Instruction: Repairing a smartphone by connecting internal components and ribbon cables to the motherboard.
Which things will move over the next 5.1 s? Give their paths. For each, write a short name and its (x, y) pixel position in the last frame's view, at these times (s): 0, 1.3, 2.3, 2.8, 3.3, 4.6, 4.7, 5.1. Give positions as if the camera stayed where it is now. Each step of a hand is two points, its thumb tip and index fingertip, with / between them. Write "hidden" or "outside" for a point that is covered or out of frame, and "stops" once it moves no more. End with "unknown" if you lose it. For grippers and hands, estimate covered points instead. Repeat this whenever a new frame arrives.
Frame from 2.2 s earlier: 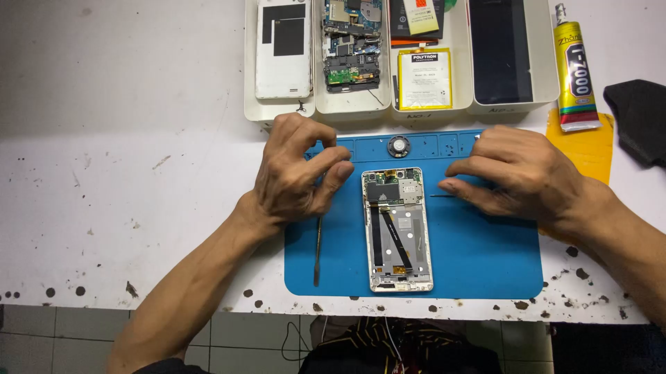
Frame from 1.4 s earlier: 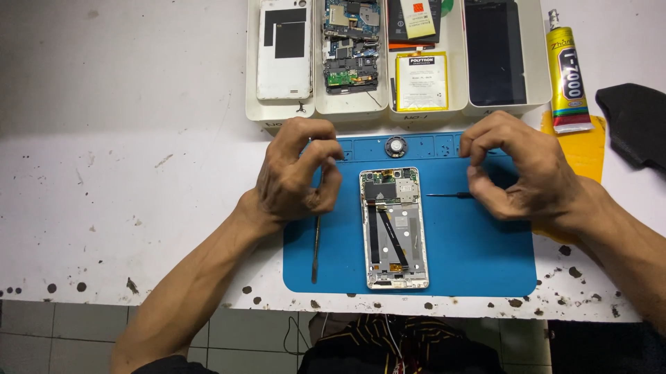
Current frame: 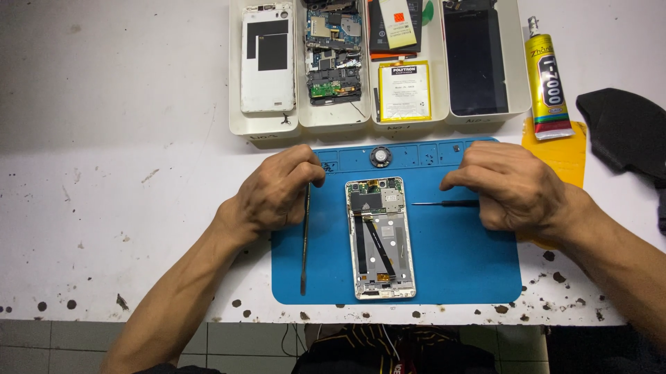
left hand: (300, 172)/(318, 181) (357, 210)/(371, 183) (326, 183)/(297, 195) (321, 178)/(293, 191) (322, 178)/(288, 193) (322, 180)/(291, 198) stops
right hand: (481, 180)/(445, 183) (442, 205)/(452, 206) (435, 213)/(451, 212) (439, 203)/(456, 207) (443, 187)/(470, 198) (437, 198)/(441, 202) (437, 197)/(455, 204) (436, 189)/(464, 199)

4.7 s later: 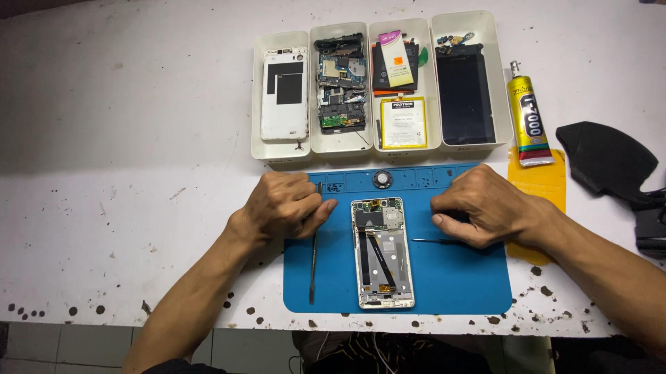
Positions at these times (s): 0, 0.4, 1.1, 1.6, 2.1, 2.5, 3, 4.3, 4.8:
left hand: (331, 200)/(303, 215) (329, 202)/(302, 216) (345, 211)/(329, 210) (360, 234)/(375, 205) (360, 238)/(376, 208) (359, 238)/(374, 208) (359, 237)/(372, 210) (341, 202)/(346, 201) (342, 204)/(357, 210)

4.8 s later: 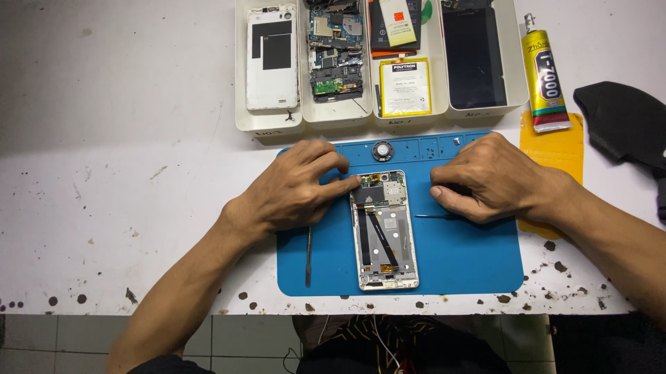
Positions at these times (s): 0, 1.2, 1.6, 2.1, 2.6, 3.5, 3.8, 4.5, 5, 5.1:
left hand: (339, 178)/(356, 183) (300, 145)/(317, 145) (308, 150)/(323, 153) (317, 160)/(332, 157) (318, 164)/(331, 161) (321, 161)/(334, 162) (322, 164)/(335, 163) (363, 213)/(356, 169) (344, 202)/(348, 167) (330, 175)/(336, 160)
right hand: (432, 187)/(454, 195) (433, 187)/(454, 194) (433, 188)/(454, 195) (434, 201)/(457, 196) (450, 225)/(459, 212) (450, 211)/(458, 210) stops

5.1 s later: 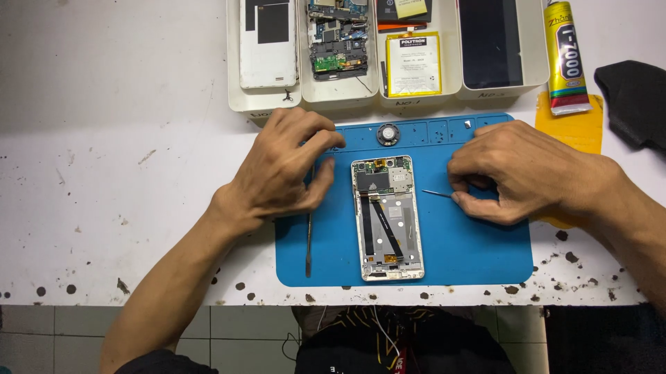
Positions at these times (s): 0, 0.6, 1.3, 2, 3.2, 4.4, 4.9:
small black-handled precision screwdriver: (455, 197) (453, 198) (453, 198) (454, 198) (454, 198) (462, 204) (465, 187)
left hand: (332, 159)/(339, 143) (340, 153)/(341, 146) (365, 198)/(366, 159) (355, 215)/(358, 208) (356, 221)/(372, 204) (351, 220)/(373, 207) (342, 168)/(348, 164)
right hand: (458, 200)/(469, 199) (459, 200)/(470, 199) (458, 200)/(470, 199) (458, 201)/(470, 200) (459, 200)/(470, 199) (466, 222)/(476, 205) (470, 198)/(462, 189)

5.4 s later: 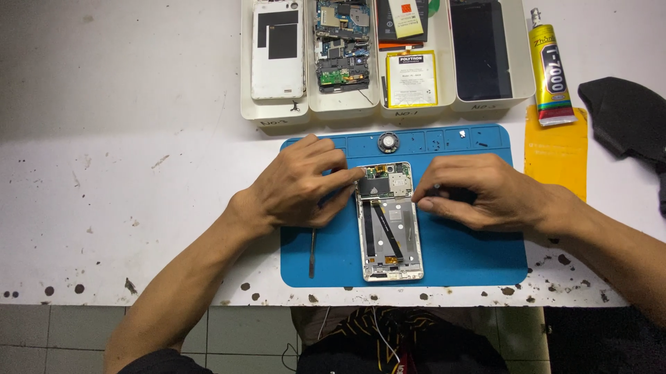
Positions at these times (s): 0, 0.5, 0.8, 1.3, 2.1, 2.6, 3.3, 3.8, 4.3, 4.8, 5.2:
small black-handled precision screwdriver: (450, 193) (438, 158) (427, 165) (428, 168) (430, 169) (429, 166) (430, 171) (427, 171) (425, 164) stops
left hand: (353, 185)/(362, 174) (381, 194)/(387, 149) (381, 191)/(386, 152) (376, 186)/(383, 152) (386, 169)/(385, 166) (383, 168)/(388, 161) (381, 172)/(387, 155) stops
right hand: (422, 207)/(416, 201) (417, 164)/(409, 143) (411, 171)/(402, 156) (410, 169)/(405, 156) (415, 171)/(403, 157) (414, 168)/(402, 155) (414, 175)/(402, 159) stops

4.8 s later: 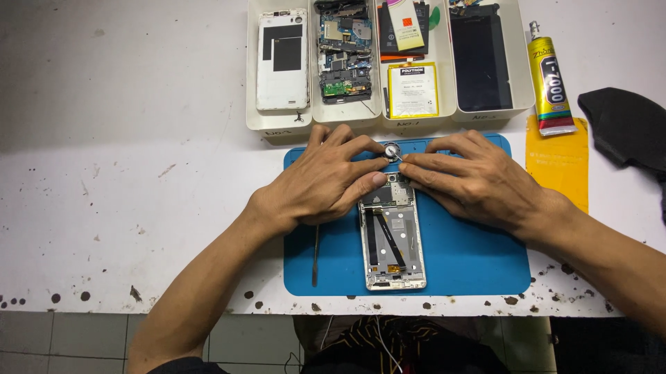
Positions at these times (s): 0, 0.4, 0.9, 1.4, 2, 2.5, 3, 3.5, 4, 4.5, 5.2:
small black-handled precision screwdriver: (429, 175) (428, 175) (434, 163) (435, 167) (443, 179) (446, 167) (415, 169) (411, 168) (410, 171) (409, 181) (403, 192)
left hand: (382, 179)/(391, 164) (382, 181)/(390, 163) (382, 180)/(390, 164) (382, 180)/(389, 163) (385, 183)/(388, 165) (381, 181)/(387, 155) (366, 239)/(373, 216) (364, 239)/(373, 216) (365, 238)/(372, 217) (365, 237)/(374, 216) (365, 218)/(369, 208)
right hand: (418, 183)/(401, 168) (415, 186)/(402, 169) (418, 165)/(420, 156) (421, 169)/(421, 158) (435, 188)/(423, 180) (431, 169)/(423, 166) (402, 170)/(398, 179) (396, 176)/(395, 185) (393, 181)/(393, 186) (390, 194)/(392, 190) (385, 206)/(384, 188)

